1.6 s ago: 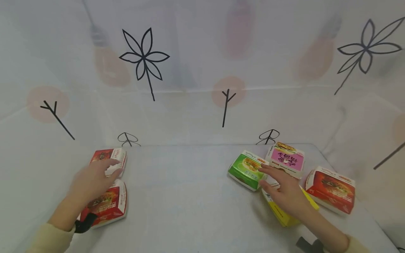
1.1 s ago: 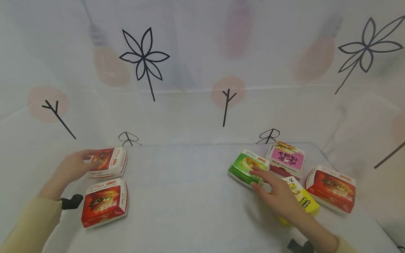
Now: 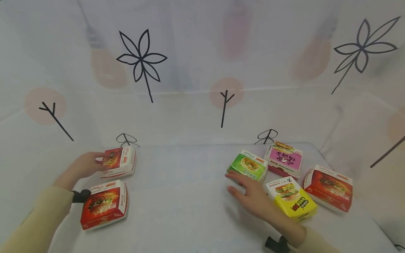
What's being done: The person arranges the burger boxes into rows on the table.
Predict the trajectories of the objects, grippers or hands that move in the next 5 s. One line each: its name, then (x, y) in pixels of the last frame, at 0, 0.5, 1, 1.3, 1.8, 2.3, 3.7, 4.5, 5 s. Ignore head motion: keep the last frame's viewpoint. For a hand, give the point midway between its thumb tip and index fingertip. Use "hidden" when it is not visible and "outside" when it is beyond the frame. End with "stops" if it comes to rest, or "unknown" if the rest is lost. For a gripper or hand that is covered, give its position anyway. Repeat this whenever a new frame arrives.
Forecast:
red and white burger box: (118, 162) (134, 162) (150, 165) (157, 166) (166, 167) (169, 167) (173, 164) (174, 162) (176, 160)
left hand: (114, 165) (131, 166) (146, 168) (154, 169) (163, 169) (168, 168) (171, 164) (172, 165) (175, 161)
right hand: (231, 182) (218, 177) (207, 172) (200, 170) (188, 169) (186, 169) (191, 163) stops

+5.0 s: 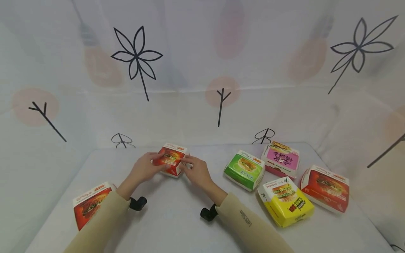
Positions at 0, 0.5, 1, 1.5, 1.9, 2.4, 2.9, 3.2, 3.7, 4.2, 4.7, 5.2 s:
red and white burger box: (96, 206) (96, 206) (96, 206) (96, 206) (96, 206) (96, 206) (96, 206) (96, 206) (96, 206) (98, 208) (101, 209) (117, 209)
left hand: (171, 160) (172, 160) (172, 163) (171, 163) (169, 162) (175, 164) (176, 159) (175, 158) (152, 159) (105, 188) (99, 198) (116, 197)
right hand: (186, 163) (193, 158) (193, 160) (189, 161) (191, 161) (192, 161) (192, 159) stops

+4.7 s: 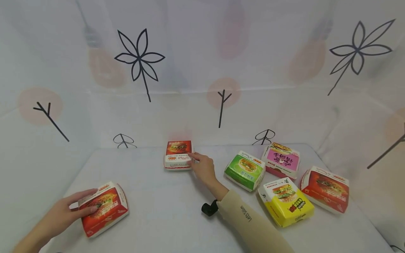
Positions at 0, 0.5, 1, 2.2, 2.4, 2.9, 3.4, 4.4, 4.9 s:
red and white burger box: (104, 209) (119, 208) (142, 201) (179, 196) (178, 194) (178, 194) (180, 196) stops
left hand: (100, 198) (118, 197) (143, 192) (182, 186) (179, 184) (179, 188) (181, 192) (177, 192) (176, 189)
right hand: (193, 158) (195, 158) (198, 162) (191, 180) (193, 181) (197, 182) (192, 186) (197, 188) (196, 189)

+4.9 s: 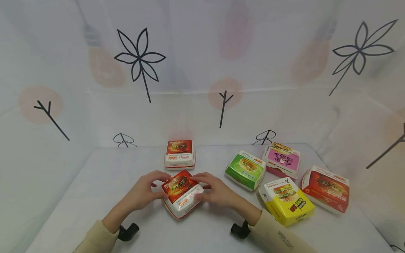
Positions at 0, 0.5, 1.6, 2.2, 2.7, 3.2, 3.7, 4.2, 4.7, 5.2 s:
red and white burger box: (182, 194) (183, 191) (178, 183) (178, 182) (178, 183) stops
green and white burger box: (246, 171) (246, 171) (246, 171) (246, 171) (246, 171) (246, 171) (246, 172) (242, 169) (231, 163) (226, 160)
left hand: (177, 188) (174, 185) (179, 184) (178, 184) (178, 184) (175, 184) (176, 185) (176, 185) (175, 180) (175, 181)
right hand: (197, 188) (197, 188) (192, 182) (195, 180) (199, 175) (240, 147) (254, 160) (251, 161) (240, 156) (233, 152)

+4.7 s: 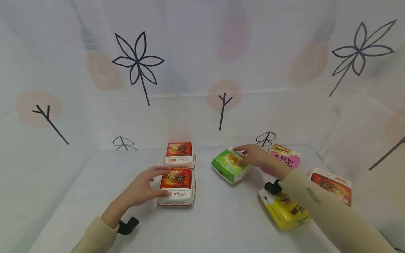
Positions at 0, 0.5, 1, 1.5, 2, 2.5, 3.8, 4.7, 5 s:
green and white burger box: (231, 165) (226, 162) (224, 162) (225, 161) (225, 161) (223, 162) (218, 157) stops
left hand: (176, 183) (176, 184) (197, 160) (218, 159) (221, 161) (222, 158) (217, 158) stops
right hand: (240, 157) (233, 154) (231, 154) (231, 153) (237, 153) (235, 157) (231, 157) (244, 150) (273, 156)

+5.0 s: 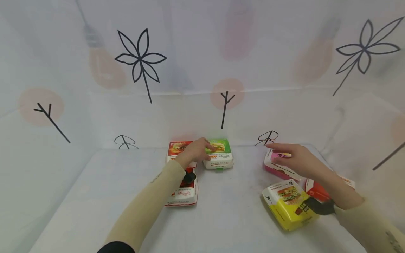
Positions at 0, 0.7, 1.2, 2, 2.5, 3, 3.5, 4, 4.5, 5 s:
yellow and white burger box: (289, 204) (288, 204) (279, 201) (267, 197) (253, 193) (238, 188) (228, 187) (226, 187) (228, 192) (229, 192)
left hand: (219, 155) (219, 156) (219, 155) (219, 155) (220, 154) (224, 174) (225, 186) (222, 183) (221, 182) (227, 191)
right hand: (275, 155) (304, 196) (294, 196) (279, 193) (266, 188) (250, 184) (240, 182) (243, 181) (248, 184) (244, 185)

